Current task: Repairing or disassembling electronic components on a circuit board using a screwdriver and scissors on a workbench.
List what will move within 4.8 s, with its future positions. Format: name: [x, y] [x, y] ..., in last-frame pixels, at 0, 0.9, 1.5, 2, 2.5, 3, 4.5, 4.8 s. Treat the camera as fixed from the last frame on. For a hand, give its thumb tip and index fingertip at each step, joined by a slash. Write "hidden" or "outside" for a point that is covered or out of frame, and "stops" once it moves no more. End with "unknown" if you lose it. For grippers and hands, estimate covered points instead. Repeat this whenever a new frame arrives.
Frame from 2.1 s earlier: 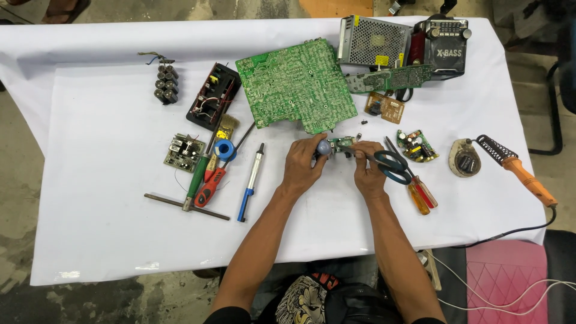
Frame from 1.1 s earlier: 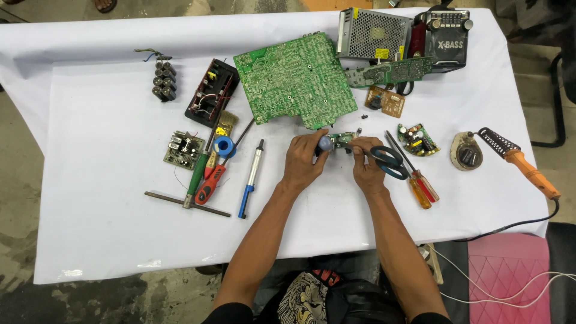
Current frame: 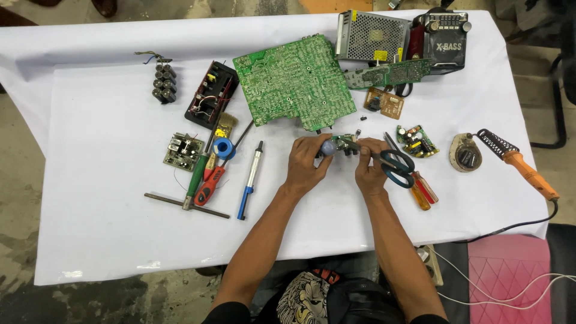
screwdriver with a rounded blue-gray handle: [328, 148] [331, 147] [331, 147] [332, 147] [326, 145] [320, 144] [313, 143] [315, 144]
black and teal scissors: [385, 162] [391, 153] [391, 151] [389, 151] [397, 159] [381, 159] [375, 165] [367, 163]
left hand: [330, 153]/[331, 134] [333, 152]/[334, 134] [334, 151]/[335, 134] [333, 152]/[335, 134] [331, 149]/[328, 134] [326, 150]/[321, 133] [320, 148]/[314, 132] [321, 150]/[315, 134]
right hand: [365, 146]/[358, 146] [372, 139]/[366, 138] [369, 138]/[361, 139] [369, 138]/[362, 139] [377, 144]/[367, 144] [356, 147]/[351, 147] [352, 151]/[347, 149] [344, 150]/[339, 148]

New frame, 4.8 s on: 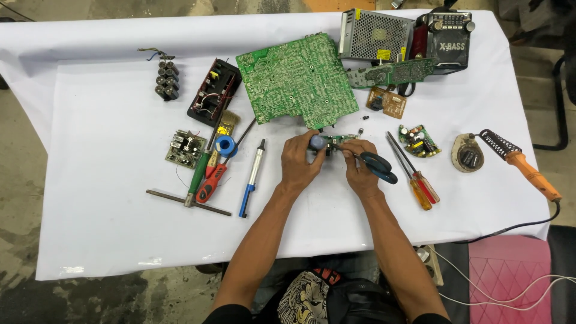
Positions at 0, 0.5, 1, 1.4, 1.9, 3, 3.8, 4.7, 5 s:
screwdriver with a rounded blue-gray handle: [317, 142] [319, 143] [317, 141] [319, 143] [320, 143] [327, 149] [325, 148] stops
black and teal scissors: [369, 162] [369, 162] [381, 163] [381, 159] [384, 156] [385, 157] [388, 159] [395, 152] [387, 161]
left hand: [323, 148]/[317, 132] [326, 149]/[321, 131] [324, 148]/[318, 131] [326, 148]/[321, 131] [326, 148]/[321, 132] [330, 154]/[330, 138] [329, 153]/[328, 137] [327, 150]/[322, 134] [326, 149]/[323, 134]
right hand: [346, 149]/[341, 146] [346, 147]/[343, 143] [357, 146]/[351, 144] [359, 144]/[354, 146] [363, 142]/[358, 143] [364, 142]/[356, 143] [370, 142]/[363, 141] [373, 138]/[365, 136] [365, 143]/[358, 141]

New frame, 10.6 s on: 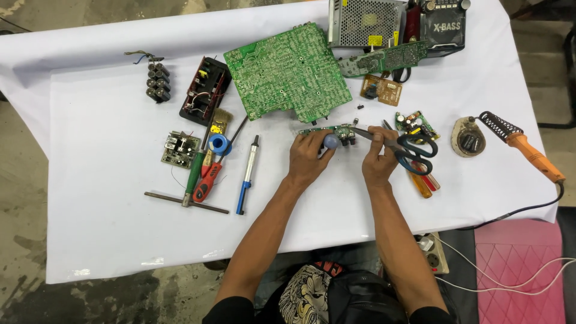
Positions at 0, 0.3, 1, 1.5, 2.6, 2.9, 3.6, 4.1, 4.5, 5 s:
screwdriver with a rounded blue-gray handle: [330, 142] [331, 142] [329, 141] [329, 142] [307, 140] [309, 139] stops
black and teal scissors: [400, 148] [393, 144] [389, 138] [385, 136] [372, 148] stops
left hand: [336, 143]/[334, 129] [335, 144]/[334, 129] [333, 143]/[330, 130] [332, 144]/[331, 130] [314, 142]/[308, 129] [316, 142]/[312, 129] [315, 142]/[314, 130] [321, 139]/[319, 127] stops
right hand: [380, 133]/[372, 132] [371, 128]/[364, 128] [365, 128]/[359, 129] [362, 125]/[355, 124] [347, 135]/[344, 131] stops

